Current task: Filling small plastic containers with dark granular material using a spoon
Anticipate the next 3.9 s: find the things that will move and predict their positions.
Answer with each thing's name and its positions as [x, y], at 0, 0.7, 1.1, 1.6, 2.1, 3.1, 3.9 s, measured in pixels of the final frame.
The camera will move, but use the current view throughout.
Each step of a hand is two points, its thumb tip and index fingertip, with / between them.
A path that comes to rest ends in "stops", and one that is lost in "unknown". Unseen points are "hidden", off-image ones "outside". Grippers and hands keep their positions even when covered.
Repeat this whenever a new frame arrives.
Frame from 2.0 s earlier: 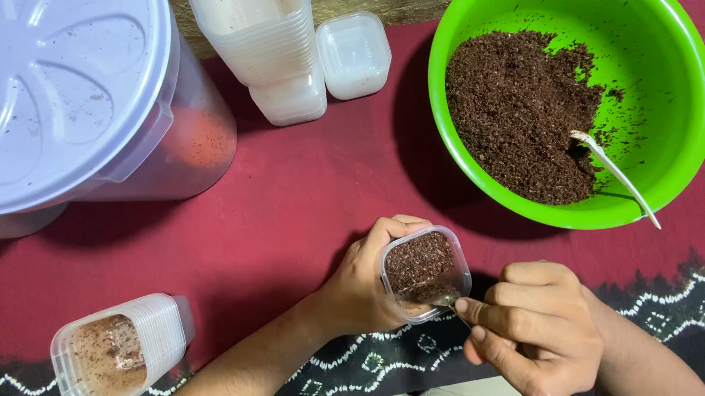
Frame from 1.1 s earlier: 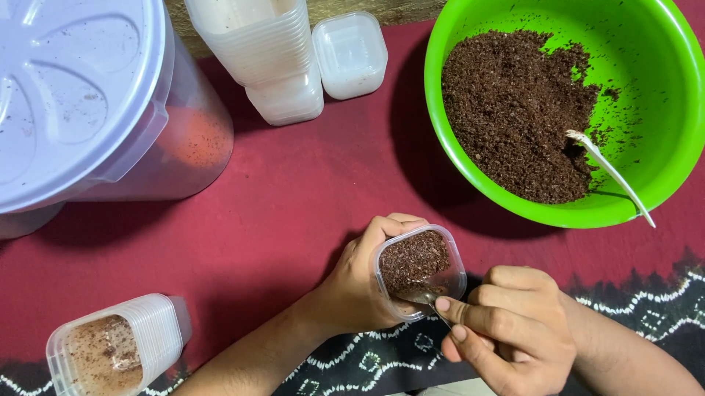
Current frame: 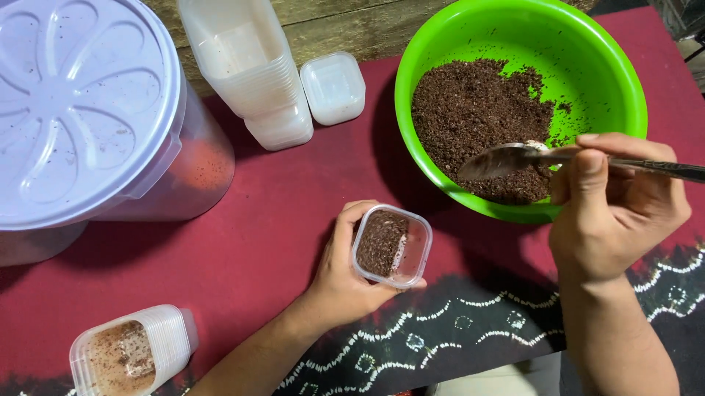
small clear plastic container with dark granules: [391, 246] [366, 239] [355, 227] [344, 221] [339, 214] [344, 215] [345, 219]
metal spoon: [584, 160] [538, 163] [542, 155] [565, 144] [558, 128] [544, 153] [583, 140]
left hand: [421, 283]/[382, 208] [404, 272]/[359, 203] [387, 257]/[353, 198] [378, 248]/[346, 195] [374, 239]/[340, 189] [379, 240]/[342, 187] [379, 248]/[344, 192]
right hand: [585, 150]/[596, 143] [523, 155]/[532, 138] [539, 141]/[542, 130] [589, 130]/[585, 118] [569, 124]/[565, 113] [530, 155]/[525, 152] [601, 131]/[575, 134]

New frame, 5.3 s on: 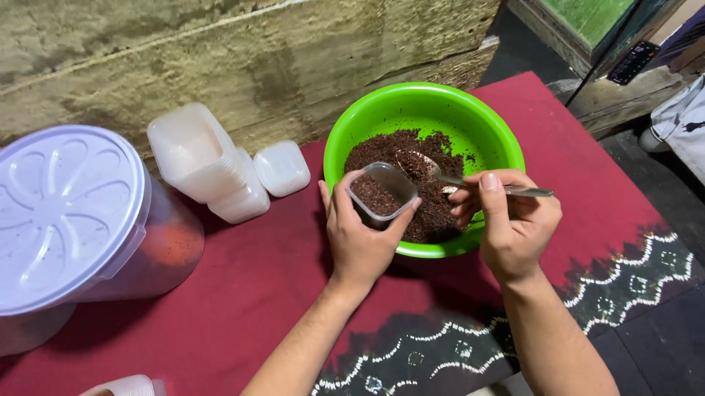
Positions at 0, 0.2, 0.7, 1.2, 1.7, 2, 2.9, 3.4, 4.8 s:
small clear plastic container with dark granules: [382, 194] [381, 195] [379, 196] [378, 194] [373, 204] [372, 209] [304, 306] [273, 302] [279, 293]
metal spoon: [468, 181] [453, 191] [422, 206] [416, 208] [457, 181] [450, 177] [451, 173] [473, 161] [325, 268]
left hand: [421, 205]/[365, 171] [419, 205]/[364, 171] [419, 207]/[364, 173] [415, 204]/[360, 172] [412, 213]/[357, 183] [414, 215]/[350, 182] [336, 339]/[299, 277] [293, 341]/[272, 269] [293, 328]/[281, 261]
right hand: [490, 173]/[470, 180] [468, 185]/[453, 191] [425, 215]/[416, 213] [424, 229]/[420, 226] [465, 192]/[457, 186] [455, 183]/[449, 178] [460, 176]/[459, 167] [489, 146]/[488, 150] [338, 247]/[336, 256]

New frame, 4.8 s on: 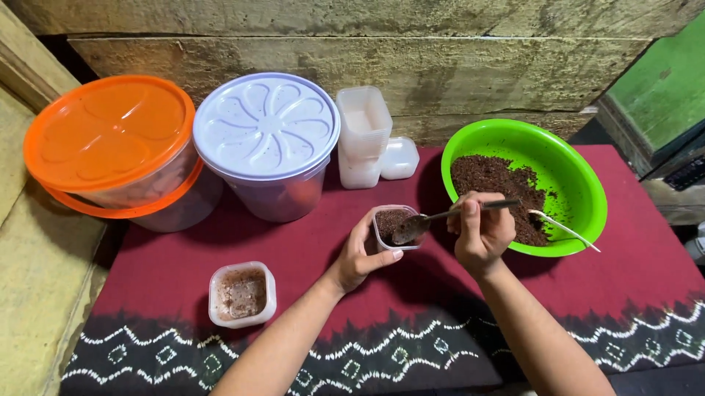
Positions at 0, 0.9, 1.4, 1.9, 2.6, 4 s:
small clear plastic container with dark granules: [397, 229] [401, 234] [399, 237] [400, 251] stops
metal spoon: [452, 215] [440, 272] [428, 289] [421, 292] stops
left hand: [404, 256]/[402, 207] [404, 264]/[400, 204] [415, 260]/[400, 206] [415, 278]/[402, 221] [413, 281]/[399, 220] [416, 280]/[400, 226]
right hand: [473, 199]/[462, 209] [456, 301]/[451, 288] [450, 317]/[439, 296] [434, 319]/[435, 306] [435, 303]/[435, 295] [428, 301]/[431, 290]

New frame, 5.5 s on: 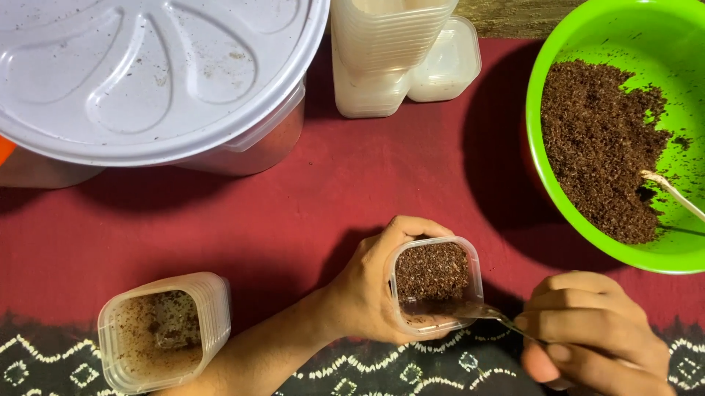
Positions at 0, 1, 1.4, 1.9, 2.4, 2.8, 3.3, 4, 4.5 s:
metal spoon: [507, 321] [492, 331] [477, 325] [481, 326] [497, 324] [532, 325] [502, 319] [482, 323] [476, 324]
left hand: [463, 320]/[445, 236] [462, 316]/[445, 240] [459, 319]/[440, 238] [467, 336]/[442, 251] [463, 320]/[436, 240] [468, 317]/[443, 238] [468, 313]/[443, 241] [461, 317]/[433, 240] [464, 322]/[438, 244]
right hand: [528, 365]/[551, 353] [488, 364]/[506, 341] [468, 343]/[483, 341] [472, 346]/[490, 340] [493, 353]/[518, 347] [564, 372]/[587, 360] [503, 362]/[522, 350] [470, 347]/[488, 333] [482, 353]/[480, 340]

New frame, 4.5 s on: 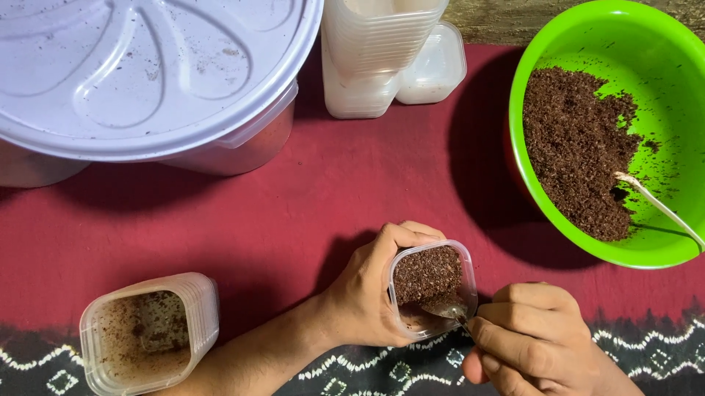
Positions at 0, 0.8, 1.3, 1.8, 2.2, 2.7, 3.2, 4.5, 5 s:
small clear plastic container with dark granules: [432, 288] [430, 286] [432, 290] [429, 290] [425, 287] [424, 285] [424, 282] [422, 277] [427, 284]
metal spoon: [463, 322] [456, 336] [446, 348] [449, 334] [453, 323] stops
left hand: [451, 321]/[426, 244] [451, 319]/[422, 243] [445, 323]/[422, 250] [446, 321]/[423, 247] [443, 320]/[419, 244] [445, 315]/[418, 244] [445, 315]/[415, 243] [454, 306]/[416, 238] [452, 315]/[419, 243]
right hand: [468, 350]/[466, 337] [454, 360]/[465, 341] [453, 371]/[451, 352] [452, 360]/[456, 342] [457, 350]/[460, 341] [465, 339]/[466, 339] [459, 337]/[465, 340] [459, 343]/[473, 344] [464, 335]/[469, 329]

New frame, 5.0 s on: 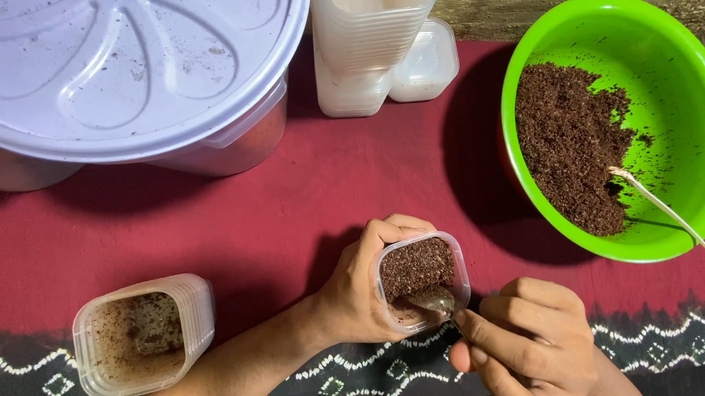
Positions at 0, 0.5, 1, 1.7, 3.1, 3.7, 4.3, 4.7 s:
small clear plastic container with dark granules: [422, 282] [421, 286] [423, 288] [423, 279] [428, 276] [440, 266] [447, 272] [448, 269]
metal spoon: [449, 315] [441, 333] [443, 327] [454, 317] [448, 329] [454, 318] [461, 320] [483, 319]
left hand: [448, 312]/[413, 240] [457, 317]/[415, 244] [442, 314]/[416, 243] [445, 316]/[399, 239] [440, 315]/[444, 221] [426, 308]/[438, 219] [436, 312]/[440, 224] [433, 309]/[441, 226]
right hand: [460, 332]/[464, 326] [453, 357]/[450, 343] [456, 343]/[457, 338] [463, 340]/[472, 331] [454, 346]/[460, 335] [438, 336]/[471, 341] [454, 336]/[472, 349] [460, 348]/[501, 337]

